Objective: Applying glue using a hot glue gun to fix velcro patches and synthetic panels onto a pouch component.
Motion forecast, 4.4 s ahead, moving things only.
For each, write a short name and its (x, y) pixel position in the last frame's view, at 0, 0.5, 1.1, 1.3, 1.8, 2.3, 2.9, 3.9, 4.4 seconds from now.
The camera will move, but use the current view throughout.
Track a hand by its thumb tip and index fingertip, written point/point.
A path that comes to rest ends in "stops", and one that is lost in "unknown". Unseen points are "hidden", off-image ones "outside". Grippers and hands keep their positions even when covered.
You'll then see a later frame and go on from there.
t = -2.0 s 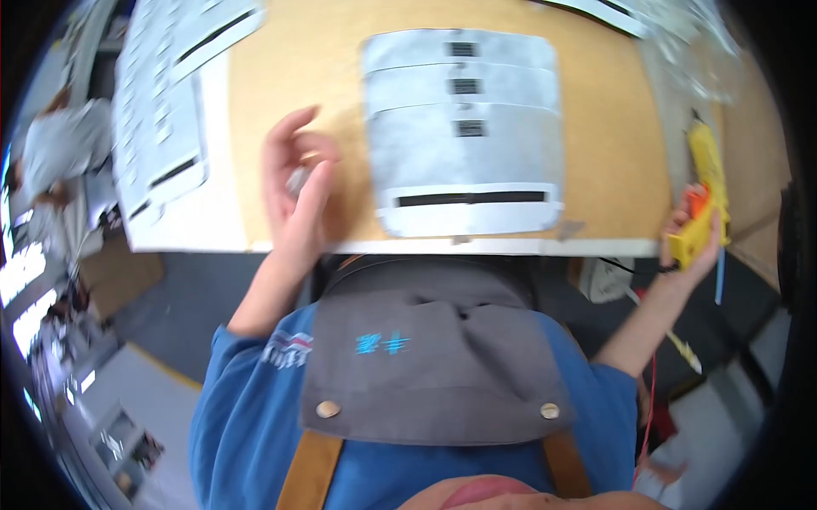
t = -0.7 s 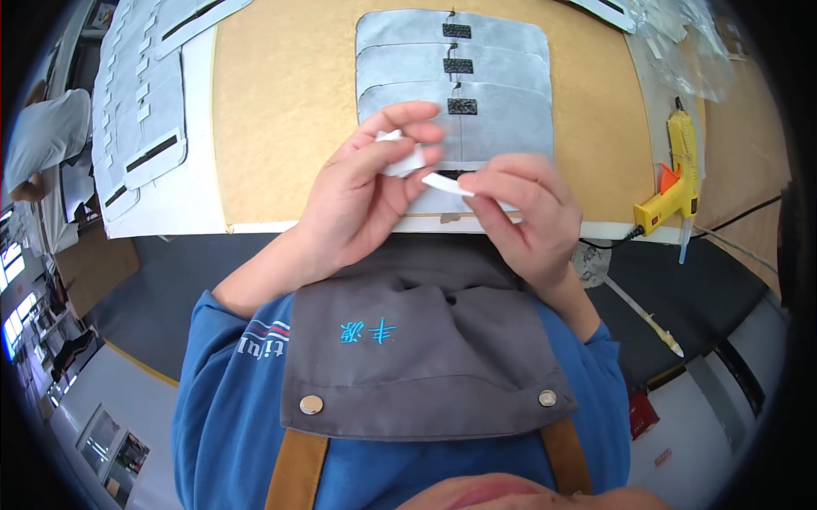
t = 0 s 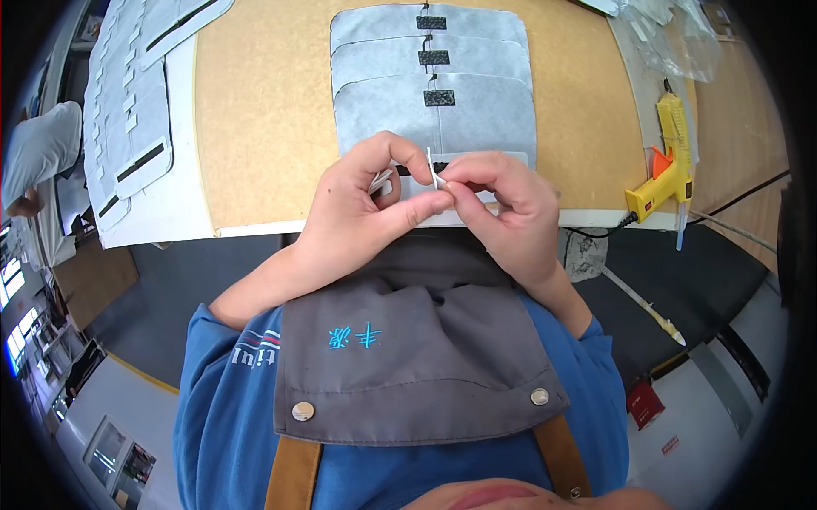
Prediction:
white rectangular patch: (433, 168) (446, 133) (440, 101) (438, 97) (437, 96) (434, 92) (439, 100) stops
bunch of white patches: (382, 181) (362, 156) hidden hidden hidden hidden hidden hidden hidden
left hand: (438, 202)/(421, 182) (372, 146)/(376, 142) (405, 134)/(418, 113) (406, 134)/(434, 104) (402, 134)/(433, 104) (398, 128)/(431, 97) (410, 127)/(435, 101) (408, 115)/(414, 81) (323, 86)/(341, 56)
right hand: (447, 186)/(449, 177) (466, 145)/(473, 144) (462, 112)/(472, 110) (460, 109)/(472, 110) (457, 144)/(460, 103) (453, 139)/(451, 93) (453, 141)/(453, 99) (463, 128)/(462, 98) (638, 174)/(652, 179)

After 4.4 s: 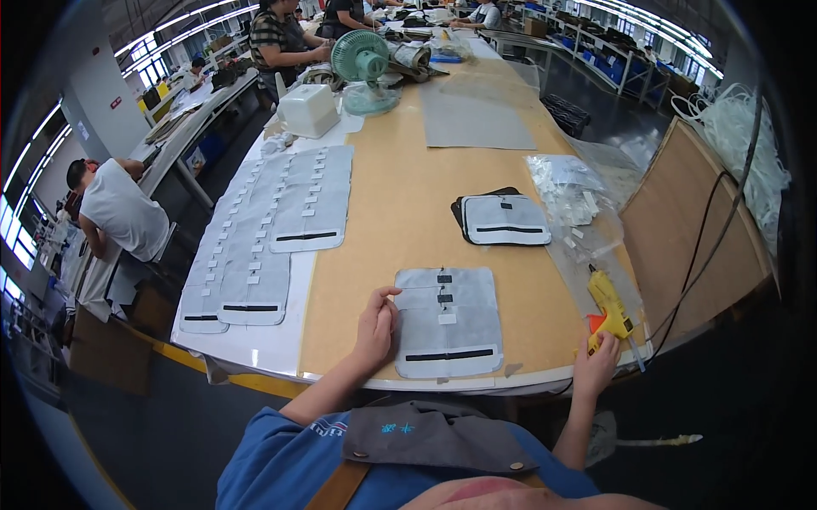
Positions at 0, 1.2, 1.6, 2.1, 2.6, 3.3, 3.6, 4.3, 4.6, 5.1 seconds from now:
yellow hot glue gun: (613, 315) (638, 297) (630, 315) (530, 315) (513, 319) (512, 322) (513, 323) (513, 319) (516, 320) (524, 319)
left hand: (387, 308)/(398, 293) (372, 302)/(381, 285) (395, 310)/(403, 321) (424, 325)/(428, 314) (418, 324)/(422, 307) stops
right hand: (587, 338)/(600, 335) (619, 339)/(629, 324) (604, 354)/(606, 317) (526, 344)/(518, 328) (508, 352)/(504, 326) (508, 355)/(504, 328) (509, 355)/(504, 328) (506, 352)/(504, 327) (510, 352)/(506, 328) (518, 351)/(514, 329)

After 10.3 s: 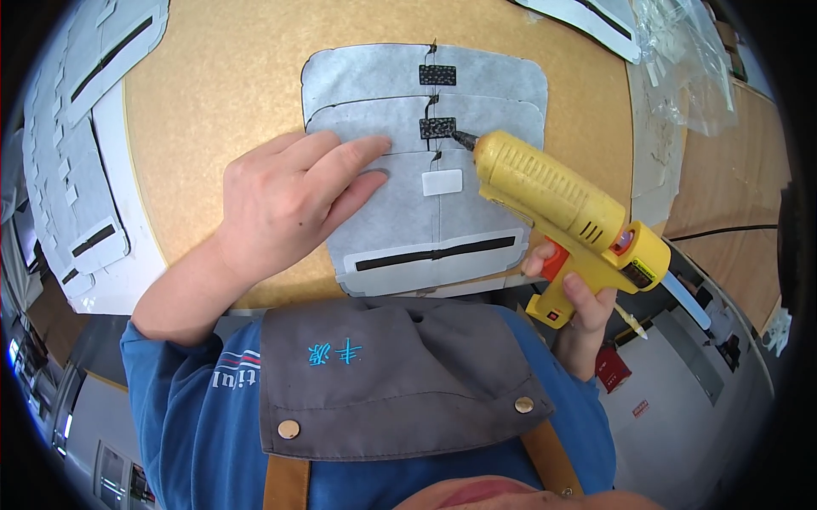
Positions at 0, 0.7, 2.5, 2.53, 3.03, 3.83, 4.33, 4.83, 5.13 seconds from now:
yellow hot glue gun: (588, 229) (590, 223) (588, 235) (586, 234) (658, 232) (657, 224) stops
white rectangular patch: hidden hidden hidden hidden hidden hidden (456, 233) (424, 257) (468, 233)
bunch of white patches: hidden hidden hidden hidden hidden (370, 212) (405, 234) (414, 242) (394, 238)
left hand: (367, 178)/(383, 144) (366, 178)/(384, 145) (368, 177)/(389, 148) (368, 176)/(389, 148) (357, 170)/(370, 143) (366, 262)/(408, 130) (425, 257)/(456, 174) (430, 267)/(462, 181) (415, 266)/(435, 231)
right hand: (561, 281)/(559, 221) (565, 271)/(563, 211) (562, 276)/(558, 217) (564, 273)/(558, 214) (658, 245)/(646, 216) (616, 225)/(619, 227) (451, 241)/(475, 226) (452, 249)/(459, 241) (481, 240)/(489, 231)

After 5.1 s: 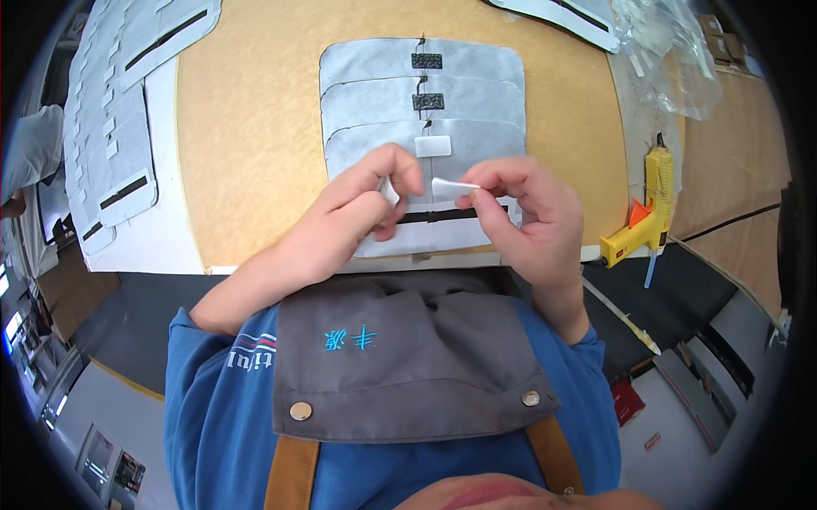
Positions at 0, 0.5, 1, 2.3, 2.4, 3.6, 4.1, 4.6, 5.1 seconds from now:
white rectangular patch: (453, 187) (434, 176) (431, 178) (424, 98) (425, 99) stops
white rectangular patch: hidden hidden hidden (395, 140) (395, 140) (395, 140) (395, 140) (375, 139) (354, 139)
bunch of white patches: (388, 191) (381, 194) (381, 196) (330, 128) hidden hidden hidden hidden hidden
left hand: (405, 216)/(425, 188) (435, 205)/(422, 186) (431, 211)/(423, 192) (351, 138)/(354, 122) (356, 134)/(358, 117) (383, 133)/(421, 105) (387, 130)/(424, 100) (395, 142)/(423, 112) (401, 162)/(392, 124)
right hand: (467, 196)/(471, 183) (458, 198)/(451, 183) (455, 202)/(450, 187) (439, 108)/(452, 115) (441, 108)/(454, 115) (441, 157)/(440, 114) (443, 150)/(443, 104) (442, 153)/(446, 107) (431, 143)/(435, 101)

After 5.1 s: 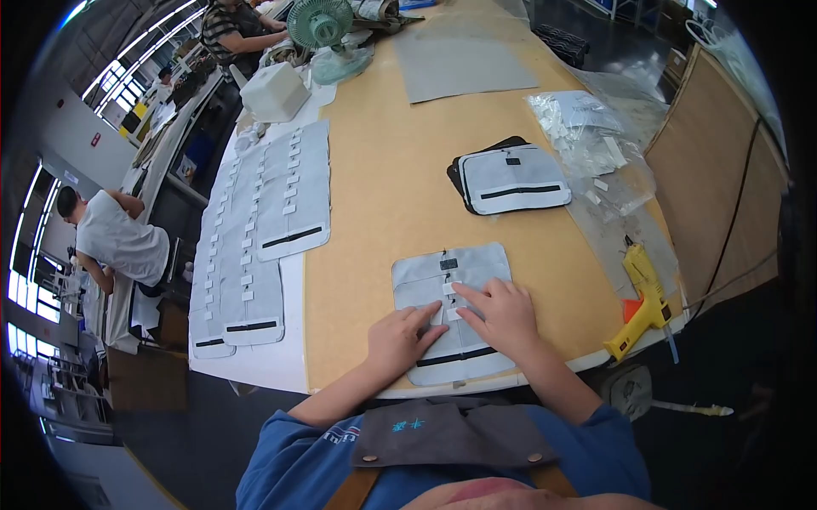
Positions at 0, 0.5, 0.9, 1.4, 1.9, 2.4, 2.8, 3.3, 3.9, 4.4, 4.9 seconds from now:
yellow hot glue gun: (647, 300) (647, 300) (647, 300) (647, 300) (645, 283) (648, 291) (659, 290) (685, 288) (556, 283) (541, 287) (540, 286)
left hand: (445, 328)/(437, 306) (394, 302)/(396, 320) (382, 310)/(388, 322) (393, 306)/(405, 295) (360, 303)/(370, 324) (389, 318)/(400, 313) (387, 324)/(395, 328) (394, 318)/(401, 318) (423, 295)/(427, 278) (418, 295)/(421, 272) (418, 296)/(422, 272)
right hand: (462, 313)/(459, 287) (459, 313)/(455, 288) (461, 318)/(455, 289) (465, 313)/(460, 282) (620, 294)/(637, 283) (632, 308)/(648, 314) (647, 308)/(647, 305) (654, 327)/(651, 295) (543, 322)/(534, 285) (529, 317)/(521, 286) (527, 317)/(520, 287)

